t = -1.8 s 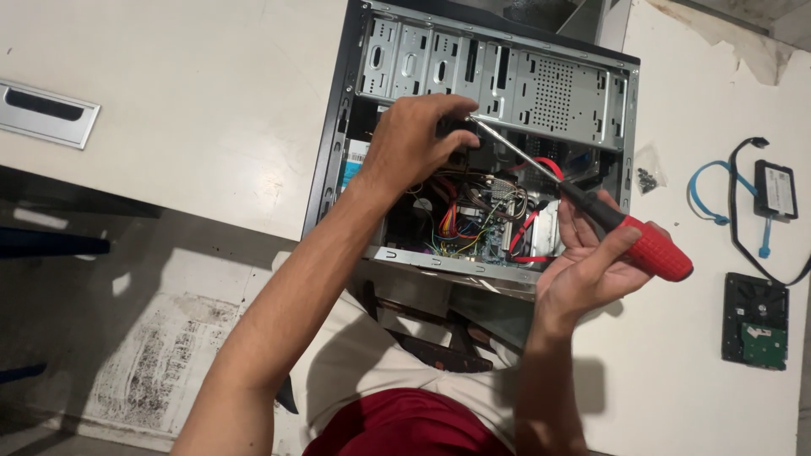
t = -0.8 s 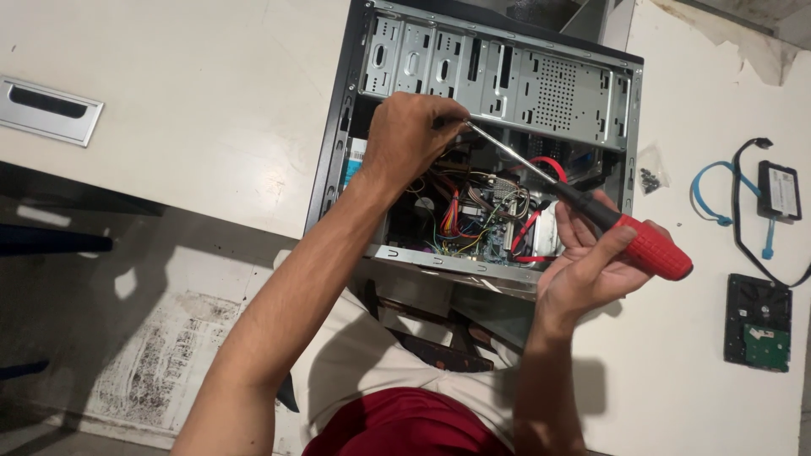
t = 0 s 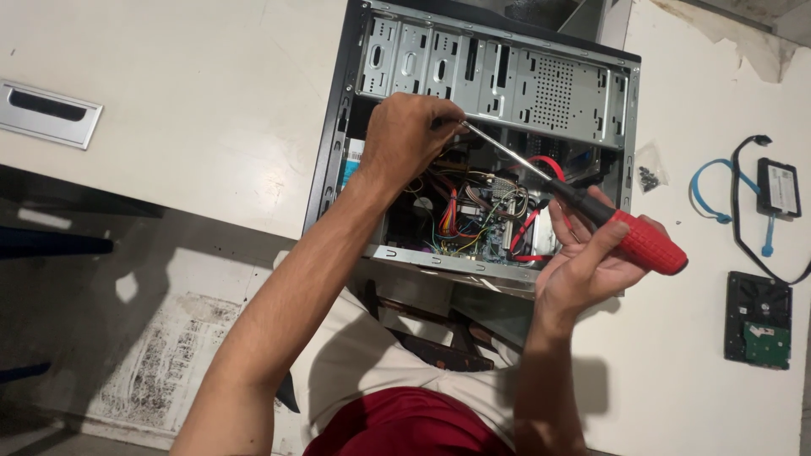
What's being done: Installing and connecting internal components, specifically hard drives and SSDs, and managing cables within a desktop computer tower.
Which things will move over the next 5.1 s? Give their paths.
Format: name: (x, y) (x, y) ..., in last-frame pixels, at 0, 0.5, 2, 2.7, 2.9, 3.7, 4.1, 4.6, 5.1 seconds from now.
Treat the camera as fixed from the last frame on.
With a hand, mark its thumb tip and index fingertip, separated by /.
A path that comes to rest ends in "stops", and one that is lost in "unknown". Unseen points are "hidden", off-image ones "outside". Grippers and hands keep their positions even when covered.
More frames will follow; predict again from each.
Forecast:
red and black screwdriver: (587, 205) (575, 199) (596, 185) (598, 177) (599, 180) (600, 183) (594, 179) stops
left hand: (454, 127)/(462, 121) (457, 128)/(454, 127) (470, 144)/(441, 122) (442, 133)/(397, 146) (443, 132)/(400, 146) (440, 131)/(410, 144) (434, 132)/(413, 137) (462, 147)/(439, 145) (455, 134)/(441, 138)
right hand: (622, 223)/(648, 218) (587, 201)/(657, 213) (633, 197)/(631, 192) (642, 196)/(637, 192) (643, 198)/(637, 194) (640, 200)/(637, 196) (636, 198)/(634, 194) stops

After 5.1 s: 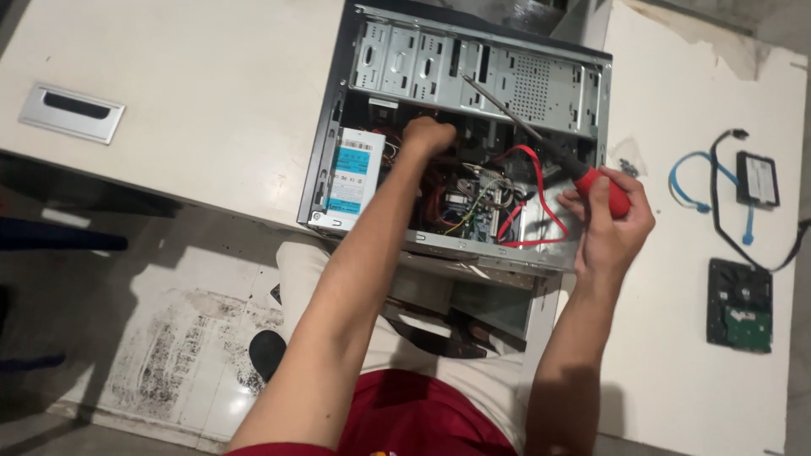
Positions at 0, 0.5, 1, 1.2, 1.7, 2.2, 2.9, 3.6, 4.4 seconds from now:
left hand: (448, 129)/(436, 134) (443, 121)/(432, 128) (437, 122)/(428, 123) (439, 125)/(433, 130) (438, 128)/(437, 128) (433, 127)/(431, 122) (435, 125)/(429, 121) (431, 125)/(423, 121) (430, 120)/(424, 119)

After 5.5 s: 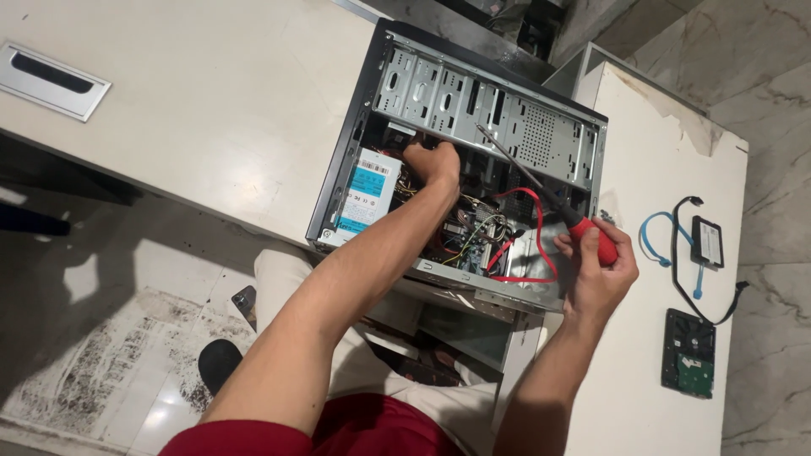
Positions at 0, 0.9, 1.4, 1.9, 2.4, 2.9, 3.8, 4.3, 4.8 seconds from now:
left hand: (442, 151)/(434, 142) (442, 152)/(442, 143) (445, 151)/(444, 144) (445, 150)/(445, 152) (446, 135)/(435, 143) (443, 144)/(437, 156) (443, 155)/(445, 167) (447, 154)/(443, 167) (453, 141)/(442, 151)

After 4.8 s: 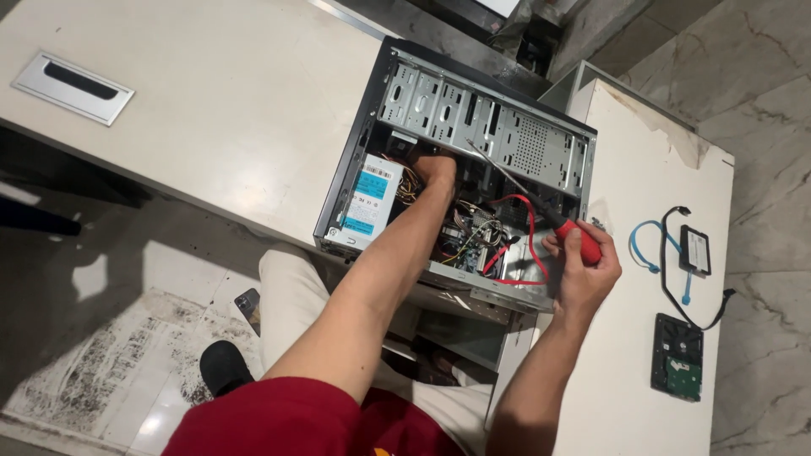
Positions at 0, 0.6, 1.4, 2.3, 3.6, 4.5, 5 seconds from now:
red and black screwdriver: (550, 215) (550, 217) (609, 336) (610, 240) stops
left hand: (452, 150)/(441, 160) (452, 154)/(441, 169) (436, 163)/(432, 164) (452, 170)/(437, 158) (457, 48)/(477, 46) (456, 39)/(473, 44) (457, 38)/(474, 46)
right hand: (576, 229)/(582, 223) (575, 230)/(580, 225) (612, 365)/(618, 370) (575, 269)/(560, 246) (436, 177)/(454, 190) (419, 160)/(431, 170) (441, 160)/(431, 159)

